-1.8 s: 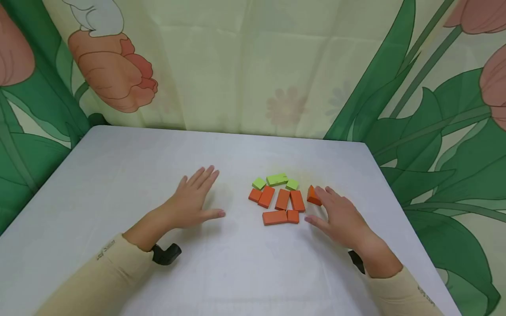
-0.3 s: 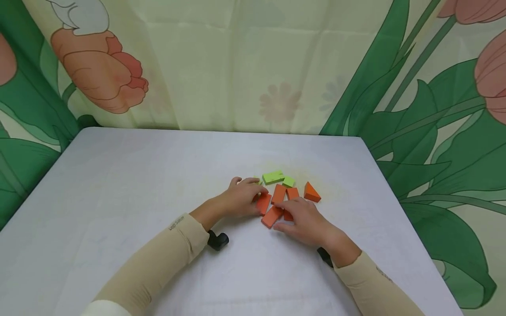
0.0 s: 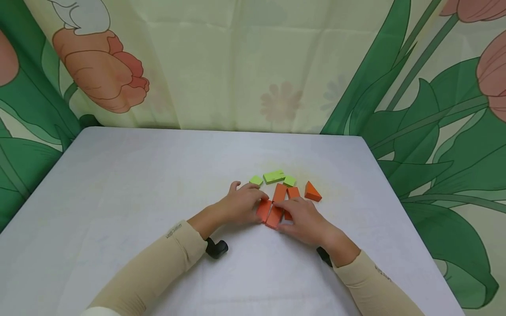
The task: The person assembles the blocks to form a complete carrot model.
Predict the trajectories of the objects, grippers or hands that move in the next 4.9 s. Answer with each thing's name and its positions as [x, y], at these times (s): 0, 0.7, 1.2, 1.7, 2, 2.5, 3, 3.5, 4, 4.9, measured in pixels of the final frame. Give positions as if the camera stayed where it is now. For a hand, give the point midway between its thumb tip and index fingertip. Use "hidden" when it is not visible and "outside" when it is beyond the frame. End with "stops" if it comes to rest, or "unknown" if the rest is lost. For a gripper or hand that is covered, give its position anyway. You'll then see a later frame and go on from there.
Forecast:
orange rectangular block: [264, 210] [263, 221] [262, 227] [254, 229] [253, 228] [257, 227] [258, 226] [258, 227] [258, 226] [264, 232]
orange rectangular block: [274, 217] [275, 221] [274, 227] [267, 229] [265, 228] [270, 226] [270, 226] [270, 226] [270, 226] [276, 229]
orange rectangular block: [279, 193] [279, 193] [279, 193] [279, 193] [279, 193] [279, 193] [279, 194] [279, 199] [282, 213] [289, 232]
left hand: [268, 211] [266, 222] [264, 227] [257, 229] [255, 228] [260, 227] [261, 226] [261, 227] [260, 227] [268, 233]
right hand: [278, 216] [278, 221] [278, 228] [269, 228] [270, 224] [288, 216] [283, 196] [282, 200] [284, 214] [291, 233]

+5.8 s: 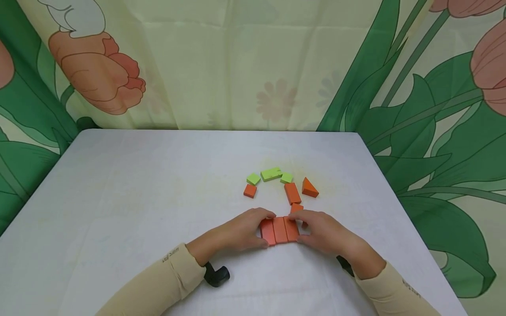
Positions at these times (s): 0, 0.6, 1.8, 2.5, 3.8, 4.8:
left hand: [275, 232] [279, 234] [275, 213] [295, 201] [290, 202] [267, 178]

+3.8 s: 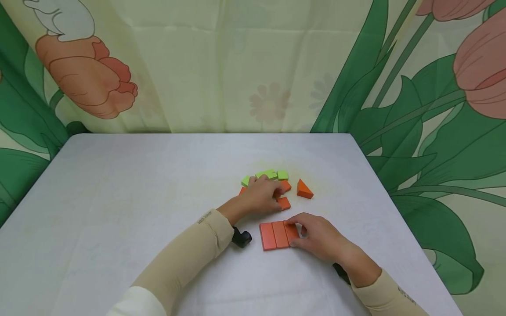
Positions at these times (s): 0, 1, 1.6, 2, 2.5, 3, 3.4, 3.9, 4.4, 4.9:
green rectangular block: [266, 175] [264, 179] [258, 192] [263, 208] [274, 213] stops
left hand: [285, 203] [261, 180] [255, 193] [260, 209] [272, 215] [273, 216] [274, 220] [269, 222] [269, 222] [272, 205]

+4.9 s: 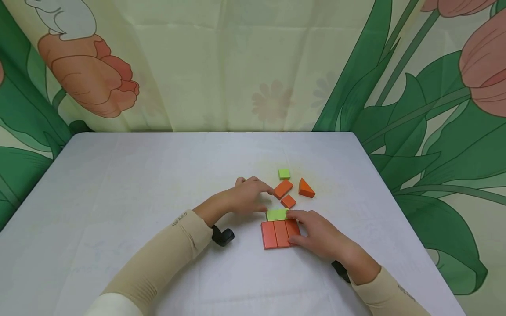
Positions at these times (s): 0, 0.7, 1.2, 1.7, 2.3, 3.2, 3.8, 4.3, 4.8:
orange rectangular block: [282, 189] [282, 189] [282, 189] [282, 189] [282, 189] [294, 190] stops
small orange square block: [288, 202] [288, 202] [288, 202] [288, 202] [288, 202] [300, 205] stops
small green square block: [284, 174] [284, 174] [284, 174] [277, 176] [268, 190] [287, 199] stops
left hand: [274, 204] [288, 175] [289, 174] [279, 175] [271, 190] [291, 199] stops

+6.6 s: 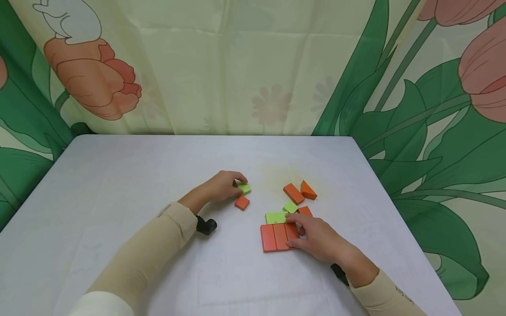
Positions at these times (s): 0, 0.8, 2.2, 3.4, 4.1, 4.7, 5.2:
orange rectangular block: [268, 238] [268, 238] [268, 238] [269, 236] [269, 235] [268, 231] [267, 224]
orange rectangular block: [281, 237] [281, 237] [281, 237] [281, 235] [281, 235] [280, 229] [278, 219]
orange rectangular block: [292, 233] [292, 233] [292, 233] [293, 233] [293, 233] [292, 227] [289, 216]
green rectangular block: [276, 218] [276, 218] [276, 218] [278, 217] [278, 216] [276, 211] [274, 201]
small green square block: [290, 207] [290, 207] [290, 207] [289, 205] [290, 206] [289, 201] [288, 193]
small green square block: [244, 188] [256, 197] [261, 208] [262, 207] [262, 206] [261, 202] hidden
left hand: [247, 189] [259, 200] [267, 212] [272, 234] [272, 234] [271, 228] unknown
right hand: [289, 232] [289, 231] [289, 231] [290, 230] [291, 233] [289, 227] [287, 218]

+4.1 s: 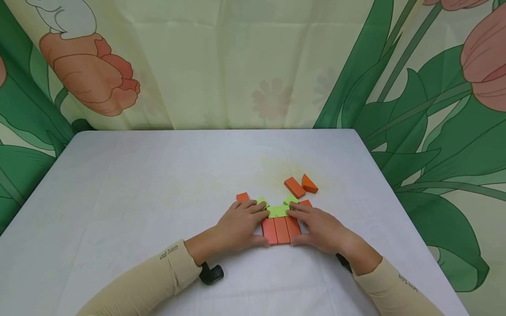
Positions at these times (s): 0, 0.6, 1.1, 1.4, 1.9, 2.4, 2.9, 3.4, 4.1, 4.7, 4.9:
orange rectangular block: [270, 231] [269, 226] [268, 220] [267, 216] [266, 210] stops
orange rectangular block: [281, 230] [280, 224] [278, 214] [278, 210] stops
orange rectangular block: [293, 228] [292, 223] [289, 211] [288, 207] stops
small orange square block: [243, 197] [243, 197] [243, 197] [243, 197] [243, 197] [243, 197] [243, 197] [243, 197] [243, 202] [244, 218] [249, 230]
green rectangular block: [278, 212] [276, 206] [275, 197] [274, 193] stops
small green square block: [291, 201] [290, 196] [288, 188] [287, 185] stops
small green square block: [263, 202] [261, 197] hidden hidden hidden [260, 184] stops
right hand: [292, 229] [290, 222] [288, 213] [286, 208] [287, 198] [290, 186] [287, 183] [288, 183] [290, 196] [285, 203] [285, 203]

